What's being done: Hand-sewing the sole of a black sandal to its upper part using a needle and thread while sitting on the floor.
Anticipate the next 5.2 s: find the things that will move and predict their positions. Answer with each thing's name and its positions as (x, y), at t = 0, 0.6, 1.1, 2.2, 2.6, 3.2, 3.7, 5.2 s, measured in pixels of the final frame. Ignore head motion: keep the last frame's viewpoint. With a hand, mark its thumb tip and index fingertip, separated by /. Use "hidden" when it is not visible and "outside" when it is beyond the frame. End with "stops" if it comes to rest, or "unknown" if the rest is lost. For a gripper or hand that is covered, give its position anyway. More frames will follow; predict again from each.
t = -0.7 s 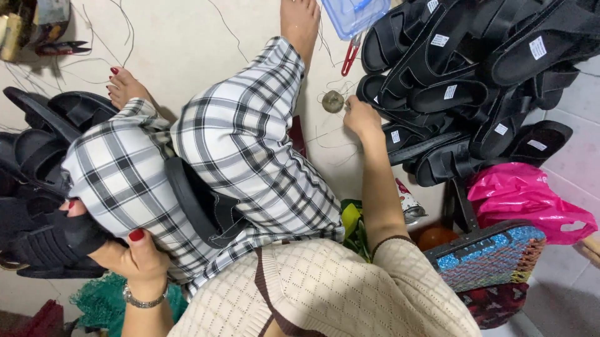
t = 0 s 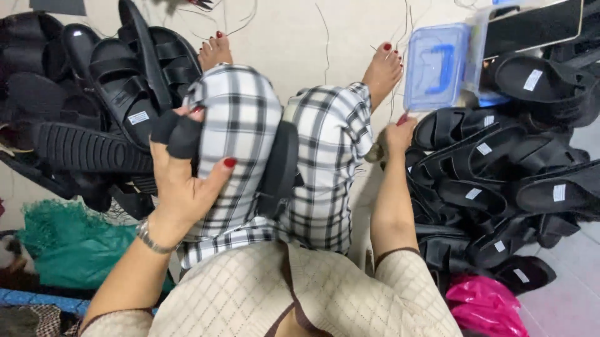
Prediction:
black sandal: (279, 170) (279, 170) (279, 170) (279, 170) (279, 170) (279, 170) (245, 167) (240, 162)
red thread snips: (403, 119) (316, 200) (283, 208) (285, 217) (332, 176) (394, 120) (373, 125) hidden
left hand: (231, 156)/(200, 114) (323, 271)/(305, 274) (320, 291)/(301, 281) (223, 175)/(207, 171) (256, 200)/(239, 207) (220, 186)/(207, 178) (220, 146)/(195, 153) (214, 221)/(207, 204)
right hand: (395, 125)/(406, 120) (325, 201)/(322, 176) (300, 204)/(288, 194) (299, 219)/(291, 200) (294, 199)/(294, 204) (374, 126)/(385, 106) (362, 159)/(381, 145) (247, 196)/(250, 176)

